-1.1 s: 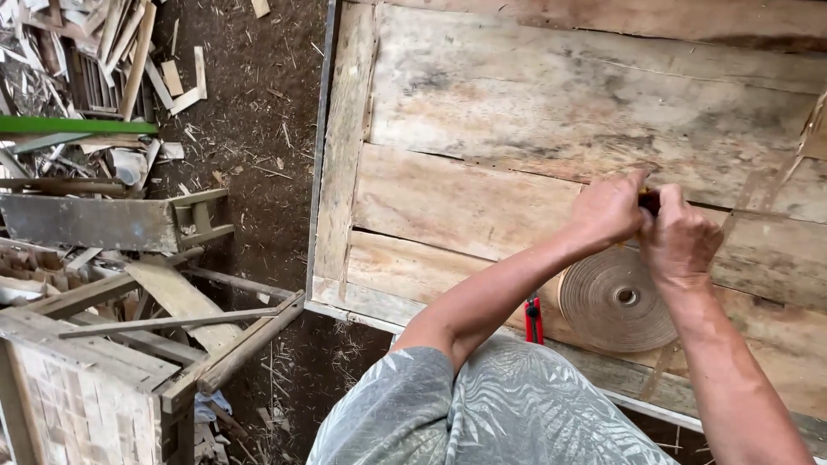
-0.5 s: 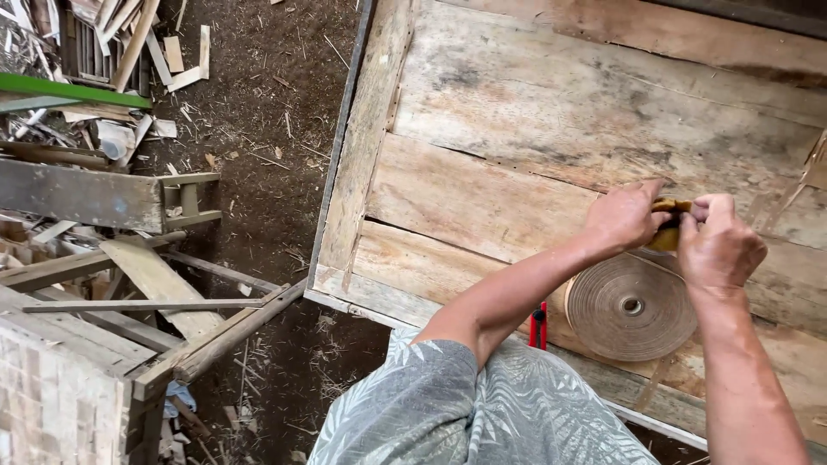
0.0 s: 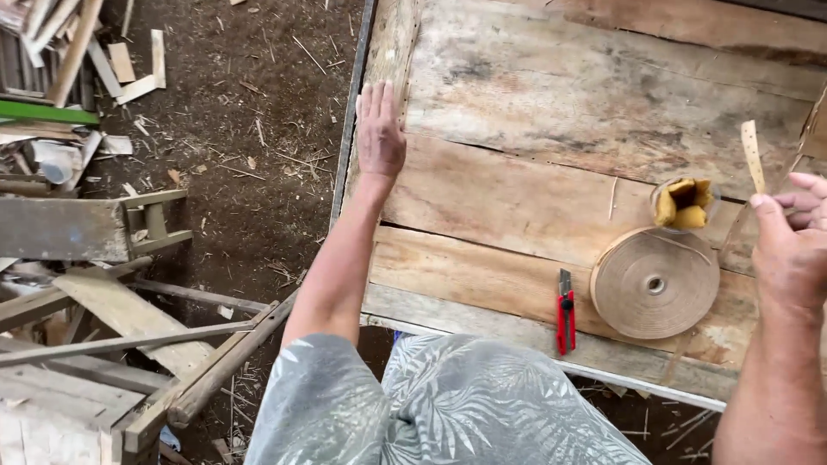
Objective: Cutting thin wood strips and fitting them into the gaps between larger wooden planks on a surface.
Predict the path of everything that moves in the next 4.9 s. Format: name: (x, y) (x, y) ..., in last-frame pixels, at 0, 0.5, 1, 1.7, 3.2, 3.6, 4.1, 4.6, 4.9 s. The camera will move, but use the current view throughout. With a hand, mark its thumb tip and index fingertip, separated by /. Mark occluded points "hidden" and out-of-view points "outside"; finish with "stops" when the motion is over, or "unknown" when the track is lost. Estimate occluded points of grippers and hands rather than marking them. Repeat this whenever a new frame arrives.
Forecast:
thin tan strip of veneer tape: (752, 156) (497, 90) (437, 74) (413, 80) (407, 59) (406, 54) (407, 53) (409, 50) hidden
left hand: (394, 118)/(392, 82) (412, 109)/(404, 77) (410, 107)/(410, 80) (400, 115)/(395, 87) (407, 113)/(406, 82) (419, 109)/(407, 77) stops
right hand: (760, 195)/(789, 179) (516, 123)/(534, 99) (460, 87)/(474, 67) (441, 79)/(444, 52) (421, 37)/(400, 33) (421, 24)/(398, 18) (417, 14)/(399, 7) (415, 20)/(412, 6) (405, 73)/(401, 38)

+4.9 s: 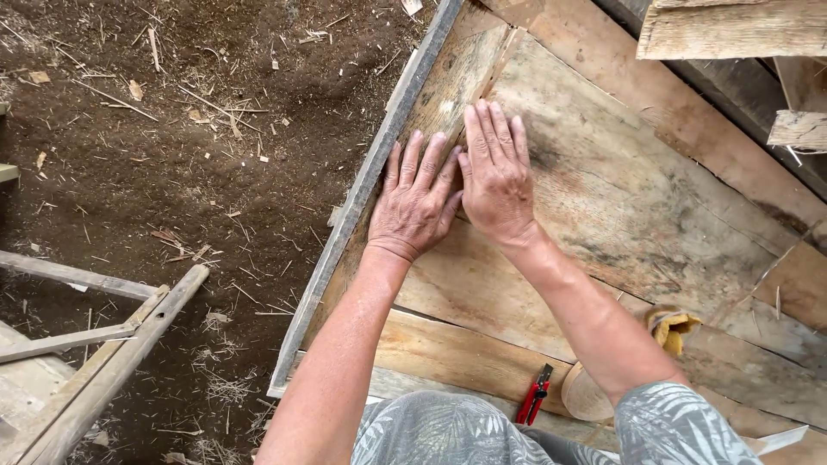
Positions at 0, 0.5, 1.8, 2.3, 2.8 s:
left hand: (468, 195)/(462, 150) (442, 198)/(450, 168) (432, 188)/(444, 155) (433, 190)/(444, 157) (441, 193)/(452, 159)
right hand: (460, 148)/(472, 107) (450, 175)/(463, 131) (450, 180)/(475, 136) (478, 156)/(485, 131) (497, 155)/(481, 123)

